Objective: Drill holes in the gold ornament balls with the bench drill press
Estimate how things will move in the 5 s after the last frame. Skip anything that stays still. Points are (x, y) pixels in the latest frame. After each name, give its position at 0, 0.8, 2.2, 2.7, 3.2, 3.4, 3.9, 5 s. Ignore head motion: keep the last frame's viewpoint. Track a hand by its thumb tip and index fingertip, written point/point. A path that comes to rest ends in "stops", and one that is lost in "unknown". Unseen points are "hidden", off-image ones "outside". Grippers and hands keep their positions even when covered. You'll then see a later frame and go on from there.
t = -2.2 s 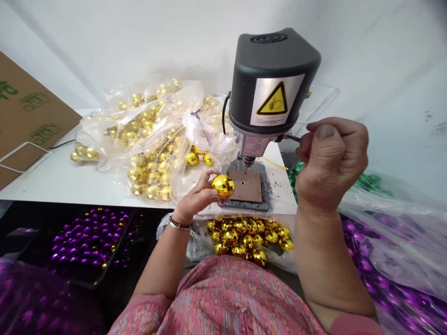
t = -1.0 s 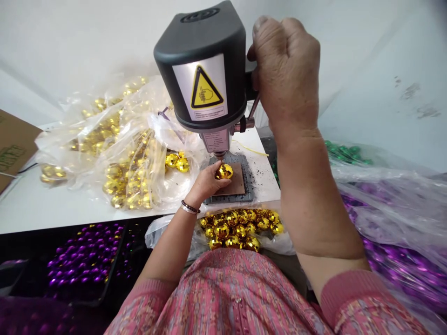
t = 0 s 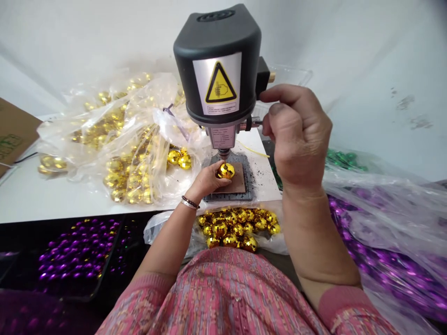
gold ornament ball: (226, 172) (227, 172) (227, 172) (224, 182) hidden hidden hidden hidden
gold ornament ball: (184, 162) (184, 162) (184, 162) (184, 162) (185, 163) (188, 162) (213, 182) (226, 171)
drill press lever with red knob: (264, 123) (262, 141) (259, 133) (265, 109) (264, 111) (263, 111) (264, 106) (264, 103)
left hand: (230, 181)/(227, 162) (231, 182)/(229, 165) (230, 181)/(227, 168) (225, 194)/(224, 177) (185, 164)/(182, 159) (194, 165)/(186, 158) (212, 187)/(211, 170) (230, 181)/(227, 164)
right hand: (277, 102)/(257, 97) (256, 140)/(249, 133) (268, 120)/(260, 116) (276, 41)/(270, 80) (279, 49)/(264, 75) (279, 54)/(265, 76) (277, 35)/(272, 65) outside/(270, 63)

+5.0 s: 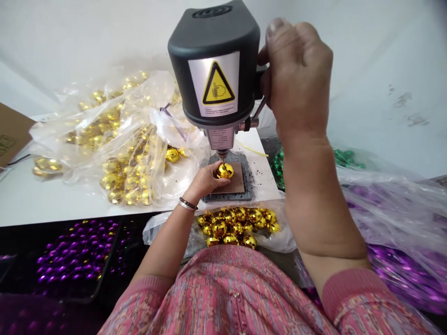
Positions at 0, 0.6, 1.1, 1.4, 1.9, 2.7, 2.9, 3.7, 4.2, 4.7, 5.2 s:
gold ornament ball: (172, 155) (172, 155) (172, 155) (172, 155) (172, 155) (173, 150) (179, 155) (212, 177) (216, 171) (224, 171) (225, 172)
drill press lever with red knob: (263, 103) (262, 138) (255, 136) (256, 137) (258, 124) (256, 124) (256, 124) (261, 124) (263, 109) (263, 103) (262, 133)
left hand: (229, 181)/(226, 164) (229, 181)/(228, 165) (230, 181)/(228, 168) (231, 181)/(228, 166) (228, 186)/(226, 170) (175, 157)/(175, 147) (181, 162)/(178, 150) (219, 183)/(214, 169) (224, 174)/(218, 167) (230, 179)/(224, 163) (230, 181)/(227, 166)
right hand: outside/(270, 62) (259, 143)/(249, 130) (260, 151)/(250, 145) (259, 156)/(251, 152) (277, 91)/(261, 95) (275, 96)/(262, 104) (277, 98)/(263, 108) (277, 100)/(259, 110) (285, 7)/(265, 71) outside/(261, 62) (268, 135)/(258, 98)

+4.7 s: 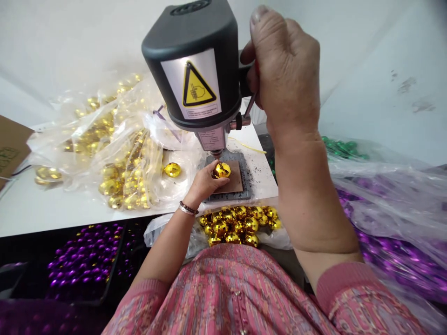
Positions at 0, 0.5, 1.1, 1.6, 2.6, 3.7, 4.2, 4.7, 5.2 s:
gold ornament ball: (172, 169) (172, 169) (172, 169) (172, 169) (174, 169) (210, 172) (222, 171) stops
drill press lever with red knob: (252, 100) (252, 132) (250, 140) (248, 141) (246, 123) (253, 95) (252, 95) (248, 131) (248, 136)
left hand: (228, 179)/(222, 162) (228, 180)/(225, 165) (229, 181)/(226, 165) (229, 181)/(226, 167) (179, 171)/(173, 163) (220, 173)/(214, 168) (228, 179)/(223, 164) stops
right hand: outside/(246, 58) (259, 133)/(245, 96) (257, 150)/(256, 119) (260, 151)/(252, 135) (272, 84)/(247, 103) (259, 1)/(249, 49) outside/(251, 49) (256, 121)/(262, 147) (256, 147)/(246, 129)

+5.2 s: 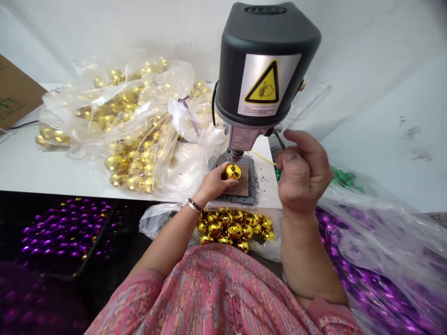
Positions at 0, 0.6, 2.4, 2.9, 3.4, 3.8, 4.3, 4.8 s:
gold ornament ball: hidden hidden hidden hidden hidden hidden (190, 171) (216, 173)
drill press lever with red knob: (281, 142) (277, 146) (285, 136) (284, 138) (282, 139) (281, 140) (283, 138) (287, 135)
left hand: (237, 181)/(235, 167) (237, 182)/(234, 166) (45, 117)/(50, 114) (95, 123)/(101, 127) (110, 169)/(93, 166) (182, 170)/(184, 159) (192, 177)/(188, 163) (221, 171)/(214, 164)
right hand: (287, 155)/(281, 135) (283, 158)/(273, 153) (309, 129)/(289, 138) (307, 134)/(287, 141) (310, 135)/(290, 143) (309, 138)/(289, 147) (308, 136)/(284, 142) (310, 132)/(282, 141)

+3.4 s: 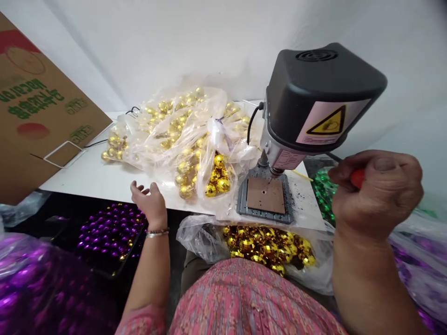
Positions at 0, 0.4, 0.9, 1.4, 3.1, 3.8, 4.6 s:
gold ornament ball: hidden hidden (223, 183) (252, 187) (267, 187) (268, 187) hidden
drill press lever with red knob: (337, 159) (337, 161) (340, 159) (347, 158) (333, 162) (337, 161) (344, 153)
left hand: (158, 180)/(146, 177) (219, 183)/(221, 173) (226, 189)/(221, 176) (258, 186)/(247, 177) (271, 197)/(267, 180) (271, 197)/(266, 180) (219, 191)/(221, 184)
right hand: (376, 158)/(346, 163) (375, 161)/(346, 167) (374, 159)/(339, 162) (378, 156)/(339, 162) (345, 179)/(333, 167) (374, 165)/(347, 158) (421, 127)/(367, 139)

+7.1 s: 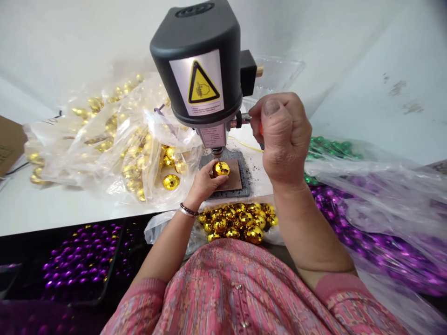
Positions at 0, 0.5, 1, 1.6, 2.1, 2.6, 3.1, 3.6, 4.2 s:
gold ornament ball: (171, 181) (171, 181) (171, 181) (171, 181) (171, 181) (171, 181) (172, 178) (208, 171) (218, 169)
drill press lever with red knob: (251, 118) (248, 126) (248, 132) (249, 137) (246, 120) (247, 123) (246, 124) (247, 117) (251, 114)
left hand: (226, 176)/(220, 162) (228, 176)/(225, 164) (228, 176)/(224, 166) (228, 177)/(224, 165) (226, 188)/(222, 171) (186, 189)/(187, 179) (178, 181)/(173, 170) (212, 174)/(209, 161) (224, 176)/(219, 162)
right hand: (268, 104)/(248, 117) (259, 128)/(244, 129) (256, 147)/(249, 138) (253, 155)/(246, 154) (271, 71)/(251, 96) (272, 78)/(255, 103) (269, 89)/(255, 108) (270, 53)/(252, 99) (267, 52)/(256, 94)

